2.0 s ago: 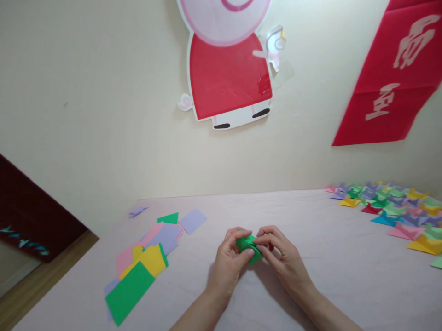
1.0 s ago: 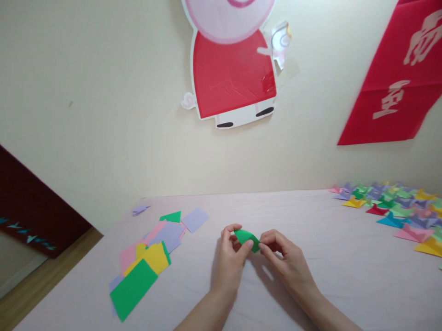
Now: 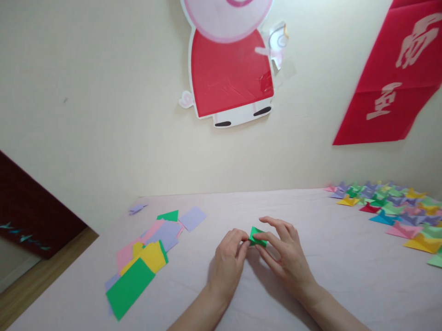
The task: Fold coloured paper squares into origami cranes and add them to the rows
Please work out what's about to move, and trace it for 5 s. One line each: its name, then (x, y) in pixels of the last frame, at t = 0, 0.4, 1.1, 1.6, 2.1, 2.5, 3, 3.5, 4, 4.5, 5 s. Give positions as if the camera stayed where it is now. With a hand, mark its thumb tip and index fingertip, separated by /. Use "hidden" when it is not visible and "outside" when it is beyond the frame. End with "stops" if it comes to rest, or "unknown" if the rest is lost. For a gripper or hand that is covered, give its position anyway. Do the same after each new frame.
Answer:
green folded origami paper: (258, 237) (258, 245) (250, 247) (257, 250) (255, 267) (260, 267) stops
left hand: (248, 242)/(253, 245) (255, 245)/(258, 249) (257, 247)/(254, 245) (259, 250)/(258, 252) (248, 274)/(252, 264) (265, 304)/(259, 274) (261, 311)/(257, 282) (260, 308)/(261, 279) (258, 305)/(257, 286) (261, 308)/(263, 276) (262, 309)/(263, 276)
right hand: (261, 244)/(255, 240) (259, 241)/(264, 249) (254, 243)/(257, 249) (256, 240)/(258, 246) (253, 253)/(254, 259) (258, 247)/(253, 247) (273, 270)/(260, 258) (266, 265)/(265, 273) (264, 258)/(264, 264) stops

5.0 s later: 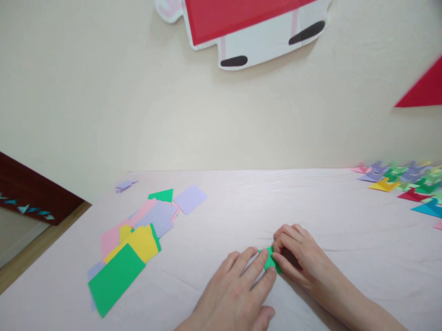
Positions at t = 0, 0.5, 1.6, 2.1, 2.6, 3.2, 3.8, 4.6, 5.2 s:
green folded origami paper: (271, 260) (269, 259) (271, 258) (273, 260) (265, 256) (260, 261) stops
left hand: (274, 312)/(275, 272) (275, 310)/(274, 272) (277, 310)/(273, 277) (276, 312)/(274, 277) (281, 295)/(276, 267) (258, 275)/(265, 271) (254, 261)/(257, 272) (253, 261)/(255, 269) (255, 267)/(257, 268)
right hand: (275, 249)/(277, 259) (274, 249)/(277, 260) (281, 263)/(270, 251) (291, 252)/(277, 245) (285, 259)/(279, 261) (273, 262)/(266, 271) (268, 261)/(267, 270) (266, 259)/(267, 268) (266, 258)/(268, 267)

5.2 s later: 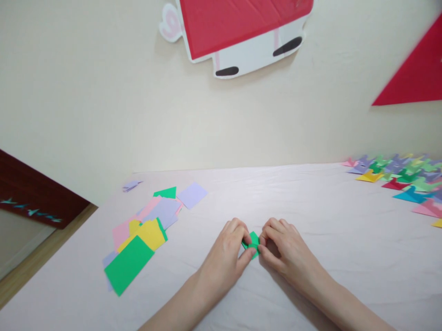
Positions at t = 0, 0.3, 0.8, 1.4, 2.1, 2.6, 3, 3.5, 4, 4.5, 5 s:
green folded origami paper: (253, 245) (255, 245) (256, 243) (254, 245) (254, 247) (249, 243) (254, 241) (259, 245) (265, 242) (260, 241) (259, 240)
left hand: (251, 250)/(252, 249) (251, 244)/(252, 251) (249, 244)/(252, 249) (243, 250)/(254, 246) (240, 252)/(253, 245) (249, 248)/(249, 239) (250, 244)/(246, 245) (250, 268)/(262, 255) (252, 265)/(266, 251) (255, 268)/(267, 258) (255, 268)/(267, 257)
right hand: (261, 243)/(263, 251) (261, 241)/(263, 250) (267, 243)/(260, 246) (260, 244)/(258, 245) (272, 245)/(257, 244) (260, 243)/(258, 245) (257, 243)/(257, 249) (269, 242)/(261, 249) (283, 245)/(265, 243) (267, 239)/(271, 248) (266, 237)/(269, 244)

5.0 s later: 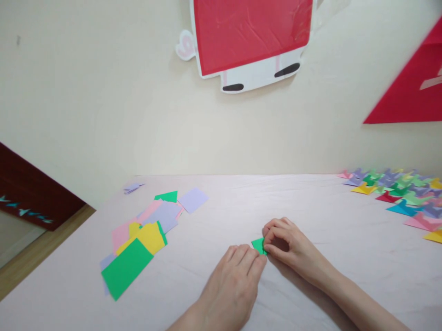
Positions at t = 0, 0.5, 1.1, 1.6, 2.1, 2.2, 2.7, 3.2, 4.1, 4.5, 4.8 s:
green folded origami paper: (259, 246) (259, 247) (259, 246) (259, 246) (260, 247) (260, 247) (262, 247) (262, 245) (261, 262) stops
left hand: (254, 275)/(266, 264) (258, 277)/(268, 264) (256, 278)/(269, 260) (258, 277)/(268, 260) (259, 277)/(267, 261) (258, 278)/(266, 265) (255, 280)/(266, 268) (255, 282)/(266, 265) (261, 273)/(264, 270) (261, 278)/(262, 271) (259, 267)/(256, 273)
right hand: (265, 244)/(268, 250) (266, 243)/(268, 249) (266, 243)/(268, 249) (267, 245)/(266, 247) (272, 249)/(263, 246) (276, 249)/(264, 245) (273, 248)/(264, 240) (278, 239)/(273, 241) (270, 266)/(262, 262) (268, 261)/(262, 269) (270, 265)/(262, 272)

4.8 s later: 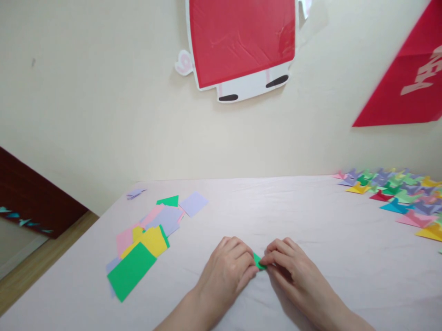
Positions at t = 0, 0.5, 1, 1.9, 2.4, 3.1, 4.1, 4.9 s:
left hand: (257, 266)/(255, 272) (253, 258)/(253, 265) (252, 268)/(253, 271) (253, 258)/(251, 265) (249, 257)/(249, 264) stops
right hand: (268, 264)/(261, 271) (264, 260)/(267, 270) (268, 266)/(268, 272) (263, 259)/(265, 266) (263, 255)/(265, 264) (272, 256)/(263, 260) (270, 260)/(261, 265) (284, 274)/(263, 268)

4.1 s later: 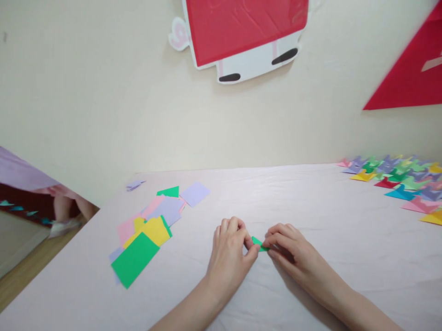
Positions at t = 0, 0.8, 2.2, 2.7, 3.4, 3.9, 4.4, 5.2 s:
left hand: (252, 244)/(252, 250) (251, 244)/(251, 249) (246, 249)/(252, 244) (242, 252)/(252, 244) (245, 239)/(252, 242) (248, 234)/(248, 242) (252, 243)/(253, 247) (255, 246)/(256, 250)
right hand: (272, 247)/(264, 252) (287, 260)/(265, 254) (279, 262)/(259, 255) (284, 258)/(268, 255) (261, 242)/(257, 245) (258, 241)/(260, 252) (260, 242)/(261, 252) (261, 242)/(264, 246)

